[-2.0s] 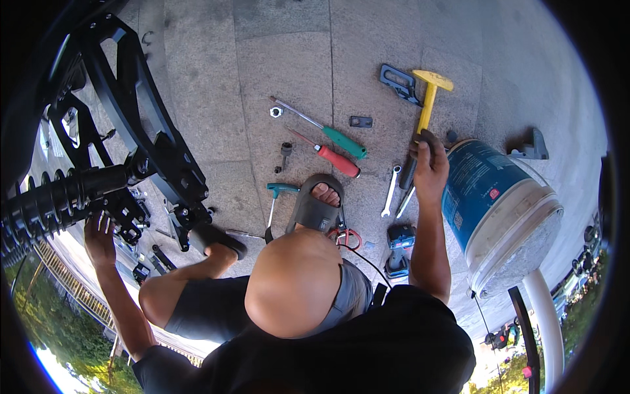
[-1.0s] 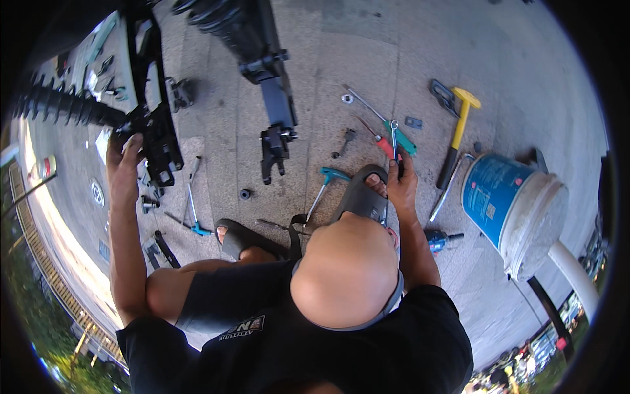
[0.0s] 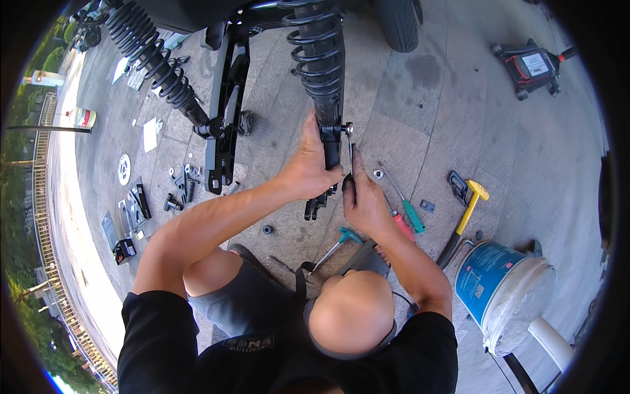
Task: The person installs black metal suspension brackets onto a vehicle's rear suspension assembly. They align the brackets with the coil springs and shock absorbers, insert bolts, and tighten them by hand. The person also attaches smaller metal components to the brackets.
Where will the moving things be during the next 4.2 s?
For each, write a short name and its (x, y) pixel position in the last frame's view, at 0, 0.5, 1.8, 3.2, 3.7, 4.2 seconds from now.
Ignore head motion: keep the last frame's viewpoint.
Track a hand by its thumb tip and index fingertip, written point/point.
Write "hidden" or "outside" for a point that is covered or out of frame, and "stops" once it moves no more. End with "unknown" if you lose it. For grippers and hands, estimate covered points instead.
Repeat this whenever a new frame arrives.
silver combination wrench: (350, 156) (351, 178) (375, 111) (357, 178) (335, 180) (366, 104)
left hand: (336, 165)/(312, 106) (350, 161)/(327, 103) (353, 165)/(329, 110) (349, 154)/(328, 109) (350, 154)/(328, 109) (352, 159)/(332, 112)
right hand: (350, 185)/(358, 145) (351, 212)/(348, 192) (355, 60)/(350, 58) (350, 217)/(354, 206) (357, 227)/(357, 197) (417, 35)/(396, 41)

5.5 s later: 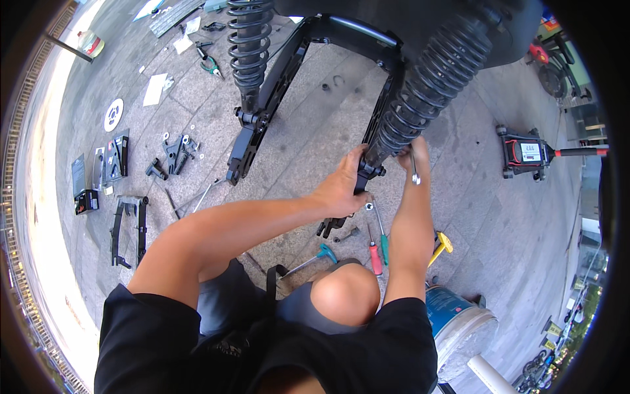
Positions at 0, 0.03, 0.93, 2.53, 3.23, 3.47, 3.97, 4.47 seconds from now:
silver combination wrench: (413, 165) (413, 171) (224, 145) (241, 135) (262, 75) (285, 101) (280, 139) (296, 106)
left hand: (365, 194)/(364, 147) (363, 196)/(363, 147) (228, 132)/(238, 118) (230, 161)/(238, 141) (259, 39)/(267, 43) (284, 81)/(281, 96) (263, 144)/(273, 159) (288, 90)/(292, 97)
right hand: (408, 129)/(400, 128) (413, 132)/(405, 131) (212, 241)/(203, 233) (261, 201)/(274, 181) (258, 164)/(274, 153) (253, 167)/(271, 152) stops

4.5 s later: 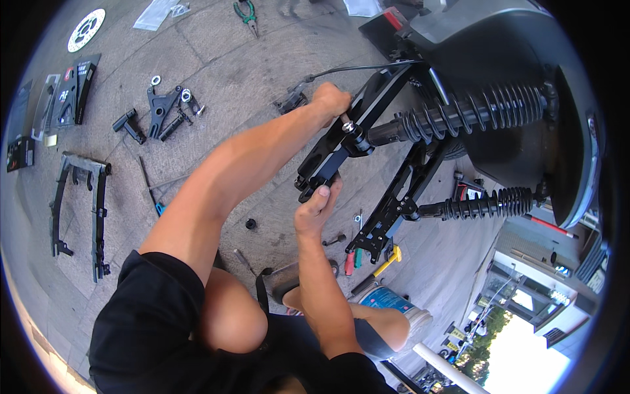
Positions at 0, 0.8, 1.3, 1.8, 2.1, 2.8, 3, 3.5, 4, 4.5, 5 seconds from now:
silver combination wrench: (343, 114) (389, 95) (314, 169) (279, 149) (307, 139) (328, 147) (326, 143) (325, 127) (336, 125) (348, 117) (341, 124)
left hand: (344, 96)/(339, 102) (406, 88)/(406, 78) (288, 202)/(313, 186) (266, 182)/(271, 158) (281, 153)/(287, 140) (294, 159)/(302, 141) (304, 152)/(315, 135) (322, 137)/(330, 125) (335, 120)/(332, 123) (351, 105)/(337, 97) (337, 108)/(334, 112)
right hand: (324, 186)/(330, 167) (330, 187)/(330, 169) (321, 185)/(327, 165) (322, 184)/(326, 163) (318, 181)/(328, 163) (317, 182)/(323, 161) (321, 182)/(326, 162) (332, 190)/(340, 175) (351, 178)/(365, 170) (340, 182)/(365, 173) (330, 184)/(360, 177)

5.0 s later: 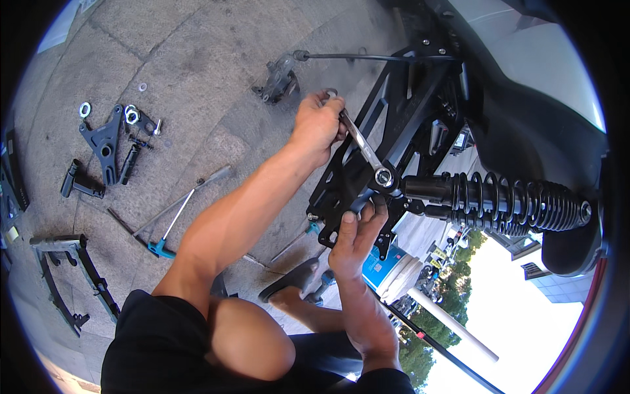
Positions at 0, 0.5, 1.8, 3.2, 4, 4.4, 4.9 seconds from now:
silver combination wrench: (357, 137) (360, 134) (237, 244) hidden hidden hidden hidden
left hand: (343, 100)/(334, 95) (337, 78)/(335, 76) (327, 148)/(309, 140) (362, 163)/(326, 151) (369, 171)/(340, 162) (370, 175)/(339, 158) (370, 172)/(340, 157)
right hand: (348, 214)/(376, 193) (346, 211)/(366, 182) (388, 193)/(365, 186) (402, 185)/(373, 181) (414, 201)/(386, 183) stops

